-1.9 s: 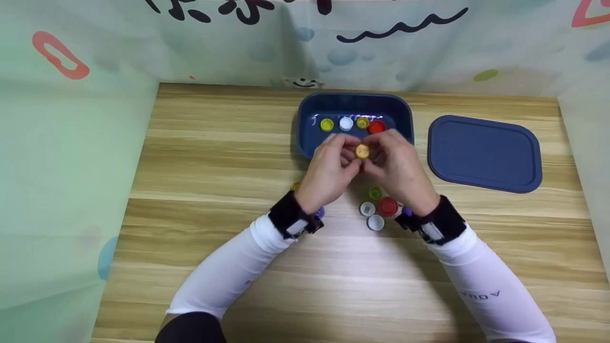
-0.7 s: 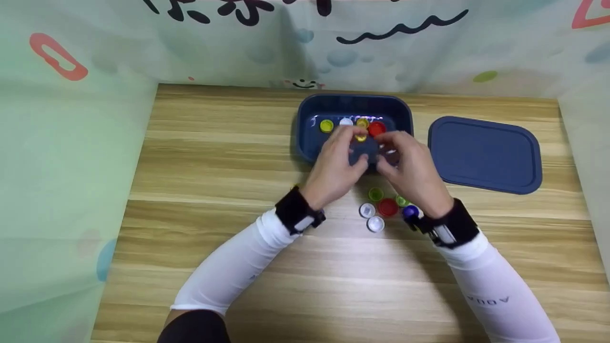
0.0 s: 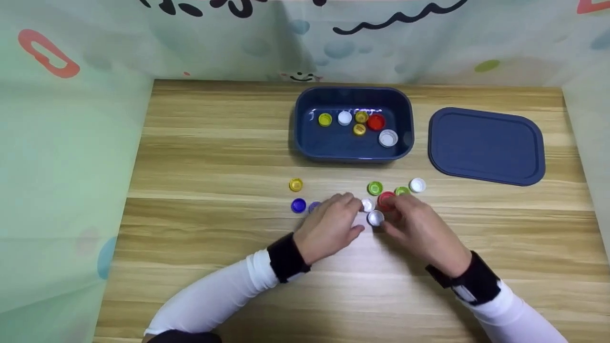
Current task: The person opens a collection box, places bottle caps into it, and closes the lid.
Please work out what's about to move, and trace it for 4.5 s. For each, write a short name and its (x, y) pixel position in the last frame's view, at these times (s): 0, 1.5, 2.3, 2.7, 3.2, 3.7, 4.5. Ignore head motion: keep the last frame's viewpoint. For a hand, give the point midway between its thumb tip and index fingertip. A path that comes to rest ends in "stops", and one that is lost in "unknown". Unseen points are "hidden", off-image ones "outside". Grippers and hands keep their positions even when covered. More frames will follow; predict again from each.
white bottle cap: (376, 218) (378, 174) (376, 135) (373, 136) (372, 144) stops
left hand: (360, 212) (371, 170) (371, 129) (369, 126) (368, 132) (371, 169) (360, 196)
right hand: (380, 209) (380, 168) (382, 126) (382, 125) (384, 134) (377, 169) (372, 200)

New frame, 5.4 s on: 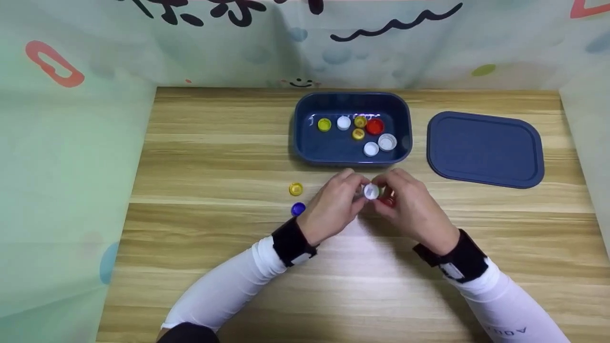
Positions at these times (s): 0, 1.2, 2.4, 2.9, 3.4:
white bottle cap with printed inside: (371, 191) (350, 132) (344, 136) stops
left hand: (367, 187) (342, 124) (329, 162) (313, 200) (311, 207)
right hand: (372, 189) (353, 127) (339, 165) (320, 200) (318, 207)

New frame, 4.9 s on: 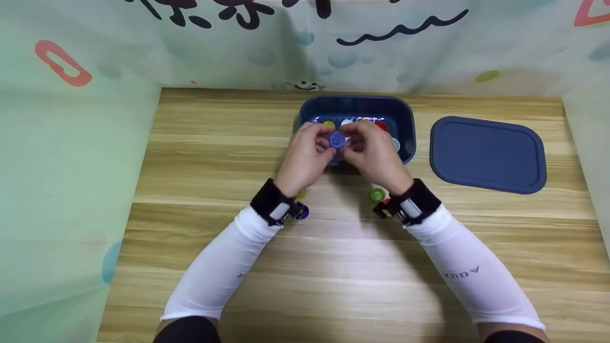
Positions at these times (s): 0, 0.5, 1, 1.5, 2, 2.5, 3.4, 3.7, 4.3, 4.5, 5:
purple bottle cap: (337, 140) (330, 137) (324, 140) stops
gold bottle cap: (301, 193) (301, 193) (301, 193) (301, 193) (301, 193) (301, 191) (339, 157) (355, 143) (360, 153) stops
left hand: (332, 134) (330, 124) (321, 127) (301, 162) (293, 182) (296, 186) (332, 150) (347, 136) (353, 128) (354, 129) (373, 170)
right hand: (340, 134) (344, 129) (334, 138) (309, 171) (302, 184) (302, 186) (338, 151) (358, 136) (377, 126) (382, 127) (386, 162)

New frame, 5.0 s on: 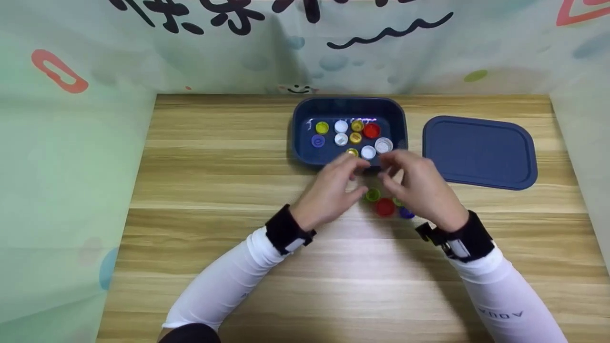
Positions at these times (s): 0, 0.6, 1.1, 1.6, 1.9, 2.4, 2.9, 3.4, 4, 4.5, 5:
green bottle cap: (373, 194) (373, 194) (372, 191) (361, 174) (353, 161) (339, 143) (329, 144) (327, 149) stops
dark blue bottle cap: (297, 213) (297, 213) (297, 213) (297, 213) (297, 213) (297, 213) (297, 213) (297, 213) (297, 213) (296, 213) (303, 201)
left hand: (366, 170) (366, 187) (363, 185) (355, 167) (346, 154) (332, 138) (326, 133) (321, 130) (300, 178) (293, 207) (300, 196)
right hand: (378, 162) (371, 189) (371, 187) (361, 170) (351, 156) (340, 138) (338, 133) (342, 138) (308, 191) (297, 208) (301, 196)

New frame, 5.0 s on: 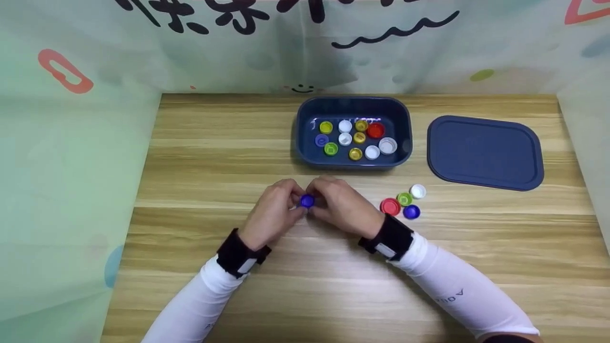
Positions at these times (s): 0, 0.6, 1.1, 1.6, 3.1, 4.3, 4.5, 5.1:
dark blue bottle cap: (307, 201) (327, 154) (336, 130) (333, 135) stops
red bottle cap: (390, 207) (390, 207) (390, 207) (390, 207) (391, 207) (368, 158) (352, 148) (316, 145)
left hand: (303, 196) (321, 150) (328, 126) (326, 120) (383, 200) (359, 151) (342, 141) (312, 131)
right hand: (305, 196) (327, 150) (343, 123) (351, 123) (392, 200) (369, 152) (354, 143) (334, 139)

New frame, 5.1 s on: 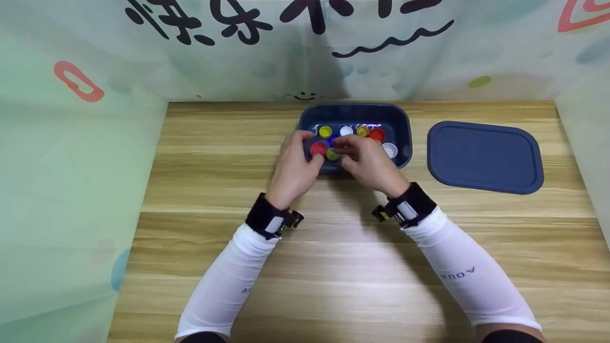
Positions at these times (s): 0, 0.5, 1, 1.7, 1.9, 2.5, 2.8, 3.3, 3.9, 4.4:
dark blue bottle cap: (412, 215) (412, 215) (412, 215) (412, 215) (413, 216) (408, 207) (404, 188) (394, 147) (391, 129) (391, 129)
left hand: (314, 137) (328, 139) (377, 171) (401, 209) (400, 211) (399, 201) (397, 181) (388, 142) (383, 123) (390, 134)
right hand: (336, 144) (366, 142) (402, 169) (418, 211) (414, 213) (409, 205) (406, 185) (398, 141) (404, 121) (416, 140)

